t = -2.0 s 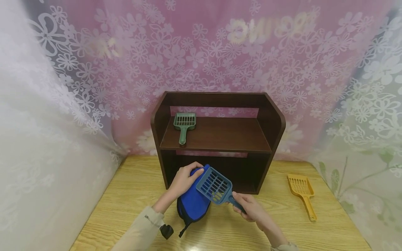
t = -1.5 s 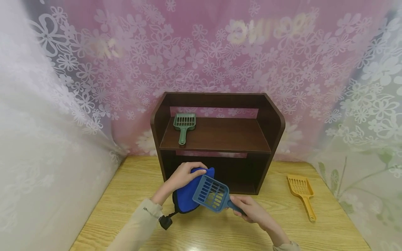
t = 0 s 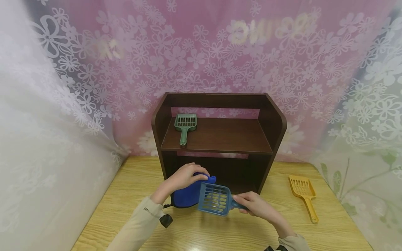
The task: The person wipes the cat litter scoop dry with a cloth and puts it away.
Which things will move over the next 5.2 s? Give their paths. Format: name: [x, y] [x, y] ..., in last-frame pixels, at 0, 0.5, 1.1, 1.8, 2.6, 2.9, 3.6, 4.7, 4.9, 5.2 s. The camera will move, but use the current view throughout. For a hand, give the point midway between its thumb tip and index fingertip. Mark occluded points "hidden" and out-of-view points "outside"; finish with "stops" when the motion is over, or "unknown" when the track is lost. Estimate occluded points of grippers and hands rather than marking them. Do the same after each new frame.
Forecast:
blue litter scoop: [217, 200] [229, 190] [226, 181] [228, 172] [225, 176] [224, 179] [217, 192] [209, 207] [210, 206] [215, 204]
blue cloth with black trim: [189, 192] [194, 193] [205, 195] [217, 207] [212, 201] [209, 198] [198, 196] [214, 189] [214, 189] [191, 197]
left hand: [213, 177] [210, 174] [208, 168] [219, 179] [212, 173] [209, 169] [213, 168] [230, 192] [228, 189] [218, 183]
right hand: [239, 203] [246, 198] [240, 192] [238, 184] [235, 190] [234, 193] [233, 204] [230, 208] [232, 208] [236, 209]

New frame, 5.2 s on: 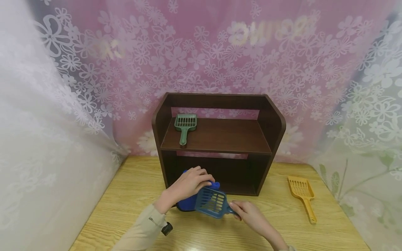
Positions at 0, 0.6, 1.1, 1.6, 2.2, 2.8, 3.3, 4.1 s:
blue litter scoop: [214, 204] [225, 190] [227, 172] [227, 138] [221, 122] [216, 124] stops
blue cloth with black trim: [191, 197] [187, 196] [188, 199] [187, 201] [186, 202] [185, 203] [187, 204] [188, 205]
left hand: [217, 183] [202, 175] [204, 178] [204, 180] [202, 181] [202, 183] [204, 184] [206, 185]
right hand: [235, 209] [243, 199] [245, 183] [243, 153] [230, 132] [223, 131] [223, 132] [224, 136]

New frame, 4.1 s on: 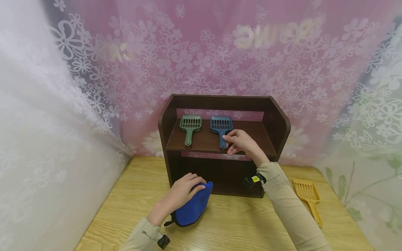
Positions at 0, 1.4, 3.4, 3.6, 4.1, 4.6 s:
yellow litter scoop: [307, 195] [307, 195] hidden [301, 196] [290, 206] [272, 210]
right hand: [229, 137] [284, 167] unknown

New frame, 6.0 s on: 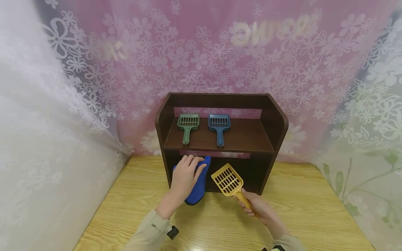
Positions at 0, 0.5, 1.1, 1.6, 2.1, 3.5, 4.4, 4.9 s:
yellow litter scoop: [230, 183] [224, 187] [225, 184] [222, 184] [226, 184] [224, 186] [224, 180] [218, 184]
blue cloth with black trim: [197, 183] [199, 177] [200, 178] [202, 183] [202, 175] [200, 192] [196, 192] [197, 195]
left hand: [210, 164] [230, 176] [229, 182] [221, 173] [231, 180] [220, 178] [208, 165] [209, 167]
right hand: [241, 193] [230, 192] [231, 192] [232, 193] [232, 190] [235, 193] [238, 192] [233, 195]

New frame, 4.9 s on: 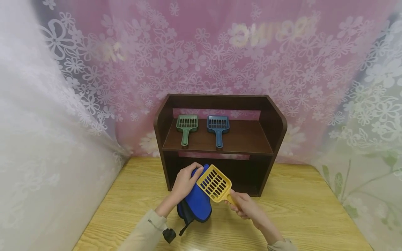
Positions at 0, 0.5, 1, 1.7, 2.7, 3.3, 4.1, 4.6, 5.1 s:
yellow litter scoop: [217, 186] [214, 195] [214, 200] [210, 206] [212, 205] [217, 200] [223, 187] [224, 181] [229, 173]
blue cloth with black trim: [196, 197] [192, 196] [190, 196] [203, 181] [202, 180] [191, 196] [198, 198] [208, 193] [218, 205]
left hand: [208, 169] [211, 168] [219, 177] [228, 187] [230, 188] [217, 180] [210, 172] [209, 167] [219, 178]
right hand: [232, 197] [230, 202] [231, 203] [232, 207] [233, 206] [235, 203] [239, 195] [233, 193] [235, 186]

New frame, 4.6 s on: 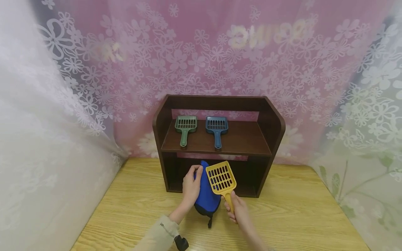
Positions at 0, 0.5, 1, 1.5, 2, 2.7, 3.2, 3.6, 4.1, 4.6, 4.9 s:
yellow litter scoop: [222, 181] [228, 174] [226, 176] [221, 183] [219, 191] [234, 186] [238, 176] [245, 153] [247, 129] [247, 123] [245, 125]
blue cloth with black trim: [207, 194] [217, 206] [214, 202] [207, 193] [202, 196] [199, 194] [198, 198] [198, 201] [196, 205] [196, 209] [195, 211]
left hand: [207, 167] [218, 178] [216, 175] [210, 164] [211, 166] [207, 168] [206, 172] [205, 176] [202, 180] [196, 185] [192, 188]
right hand: [231, 193] [233, 186] [232, 189] [228, 196] [231, 204] [247, 197] [253, 188] [258, 168] [258, 143] [253, 133] [250, 132]

